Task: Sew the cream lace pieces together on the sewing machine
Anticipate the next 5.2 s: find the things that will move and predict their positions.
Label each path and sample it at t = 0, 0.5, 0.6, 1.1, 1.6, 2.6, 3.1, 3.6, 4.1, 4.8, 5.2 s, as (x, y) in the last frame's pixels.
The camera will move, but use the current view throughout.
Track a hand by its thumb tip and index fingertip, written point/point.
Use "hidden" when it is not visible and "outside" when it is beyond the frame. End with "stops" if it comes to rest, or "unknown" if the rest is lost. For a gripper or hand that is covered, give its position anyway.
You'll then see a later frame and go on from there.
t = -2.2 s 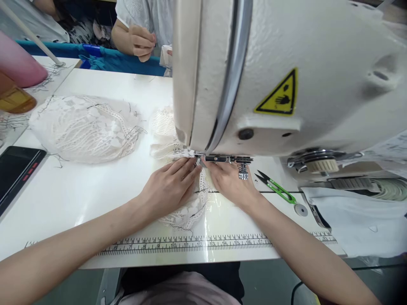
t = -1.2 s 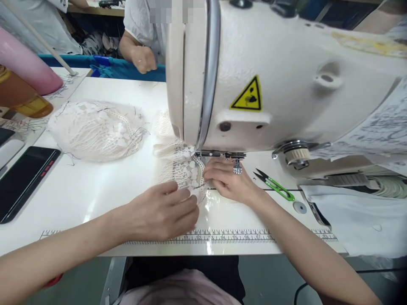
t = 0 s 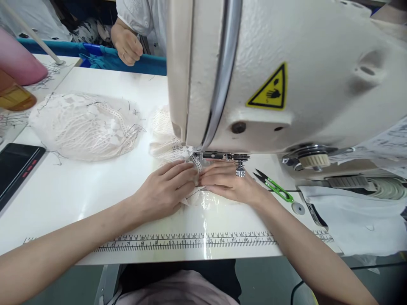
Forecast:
cream lace piece: (184, 168) (186, 169) (186, 168) (186, 167) (187, 165) (178, 159) (180, 156) (180, 157) (178, 158) (175, 150) (173, 149)
left hand: (187, 187)/(195, 184) (190, 190)/(200, 169) (189, 190)/(199, 169) (189, 190)/(198, 169) (193, 186)/(202, 168) (178, 177)/(189, 170) (184, 180)/(194, 164) (187, 181)/(197, 164) (185, 178)/(198, 168) (178, 178)/(193, 166) (180, 178)/(191, 163)
right hand: (204, 187)/(200, 186) (203, 186)/(200, 184) (203, 187)/(199, 184) (203, 185)/(198, 184) (206, 177)/(201, 174) (199, 176)/(191, 176) (202, 174)/(194, 172) (207, 168)/(199, 166) (207, 167)/(198, 163) (199, 174)/(190, 178) (200, 174)/(191, 178)

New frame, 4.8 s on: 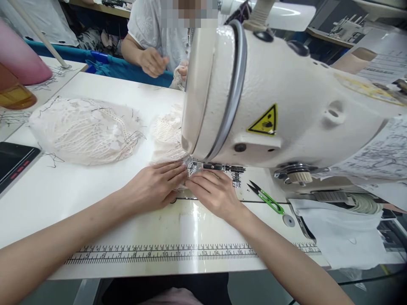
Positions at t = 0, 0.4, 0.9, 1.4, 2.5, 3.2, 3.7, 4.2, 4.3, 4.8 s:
cream lace piece: (175, 158) (173, 157) (174, 159) (173, 155) (174, 151) (172, 153) (172, 152) stops
left hand: (176, 186)/(191, 175) (178, 186)/(189, 172) (187, 187)/(192, 171) (188, 186)/(196, 172) (179, 181)/(191, 173) (187, 183)/(192, 170) (189, 182)/(194, 169) (184, 180)/(196, 173) (184, 181)/(195, 173) (189, 181)/(193, 169)
right hand: (197, 183)/(188, 187) (197, 183)/(189, 187) (202, 181)/(194, 182) (206, 176)/(201, 175) (197, 181)/(190, 183) (203, 177)/(195, 178) (203, 174)/(198, 173) (202, 173)/(198, 171) (202, 176)/(198, 172) (195, 183)/(194, 171)

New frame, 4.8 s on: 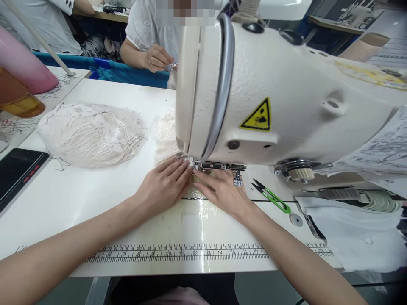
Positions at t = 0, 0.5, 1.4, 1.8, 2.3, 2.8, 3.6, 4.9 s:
cream lace piece: (90, 135) (90, 135) (94, 134) (188, 223) (183, 207) (183, 201) (179, 189) (184, 177)
left hand: (190, 181)/(194, 169) (190, 180)/(192, 166) (100, 134)/(112, 137) (196, 223)/(202, 207) (190, 190)/(197, 174) (188, 184)/(196, 171) (172, 231)/(184, 206) (181, 181)/(197, 173)
right hand: (197, 182)/(195, 171) (196, 182)/(196, 169) (211, 176)/(204, 172) (217, 176)/(204, 171) (213, 181)/(198, 179) (208, 182)/(196, 178) (211, 181)/(197, 178) (204, 183)/(194, 186)

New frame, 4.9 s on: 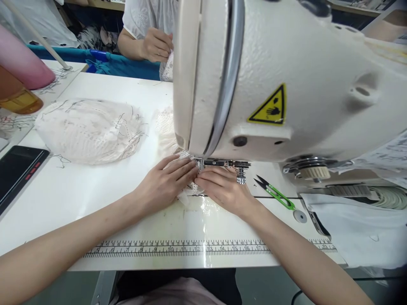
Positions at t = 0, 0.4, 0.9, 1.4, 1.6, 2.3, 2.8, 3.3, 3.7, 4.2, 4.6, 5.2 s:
cream lace piece: (186, 174) (184, 173) (184, 171) (187, 170) (187, 170) (180, 164) (180, 160) (179, 158) (178, 157) (176, 154) (178, 156) (178, 163)
left hand: (183, 178)/(199, 170) (177, 179)/(197, 170) (177, 181)/(197, 168) (185, 181)/(200, 168) (183, 179)/(200, 167) (175, 177)/(194, 171) (177, 182)/(192, 168) (185, 183)/(193, 166) (184, 183)/(197, 168) (183, 178)/(197, 166) (182, 176)/(190, 175) (182, 182)/(172, 188)
right hand: (206, 179)/(196, 183) (204, 180)/(194, 184) (204, 179)/(194, 182) (206, 178)/(201, 178) (207, 177)/(202, 176) (200, 179)/(192, 180) (203, 179)/(196, 181) (207, 177)/(198, 177) (207, 175)/(202, 172) (208, 172)/(199, 168) (206, 174)/(197, 173) (192, 190)/(189, 193)

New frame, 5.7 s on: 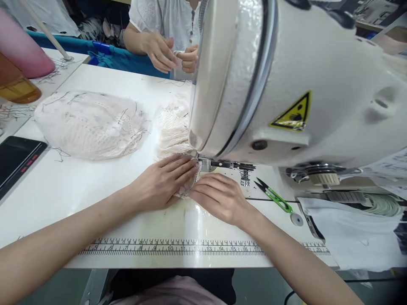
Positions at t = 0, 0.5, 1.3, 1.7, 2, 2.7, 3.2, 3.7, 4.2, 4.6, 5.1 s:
cream lace piece: (180, 159) (181, 165) (184, 163) (185, 161) (180, 155) (176, 148) (176, 146) (176, 145) (174, 143) stops
left hand: (185, 188)/(198, 169) (177, 185)/(197, 170) (191, 186)/(200, 167) (189, 186)/(201, 167) (189, 183)/(200, 175) (187, 174)/(190, 170) (184, 173)/(194, 166) (186, 174)/(199, 166) (187, 173)/(197, 168) (189, 173)/(197, 165) (189, 174)/(195, 163)
right hand: (196, 193)/(191, 195) (191, 192)/(189, 195) (207, 185)/(199, 188) (211, 179)/(204, 181) (211, 178)/(203, 179) (205, 177)/(196, 180) (207, 174)/(198, 172) (205, 170)/(199, 167) (206, 170)/(200, 165) (202, 177)/(197, 166) (201, 176)/(198, 164)

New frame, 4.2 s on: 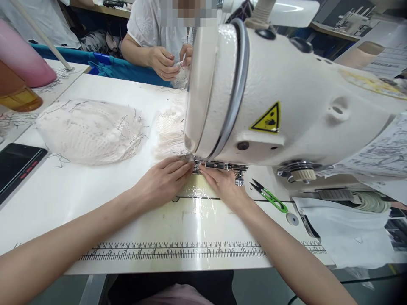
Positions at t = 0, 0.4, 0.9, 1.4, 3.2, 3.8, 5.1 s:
cream lace piece: (90, 131) (90, 131) (90, 131) (90, 131) hidden (174, 220) (182, 202)
right hand: (203, 173)/(197, 168) (199, 180)/(195, 169) (199, 179)/(196, 168) (204, 177)/(203, 167) (215, 176)/(204, 168) (217, 170)/(209, 166) (209, 177)/(196, 168)

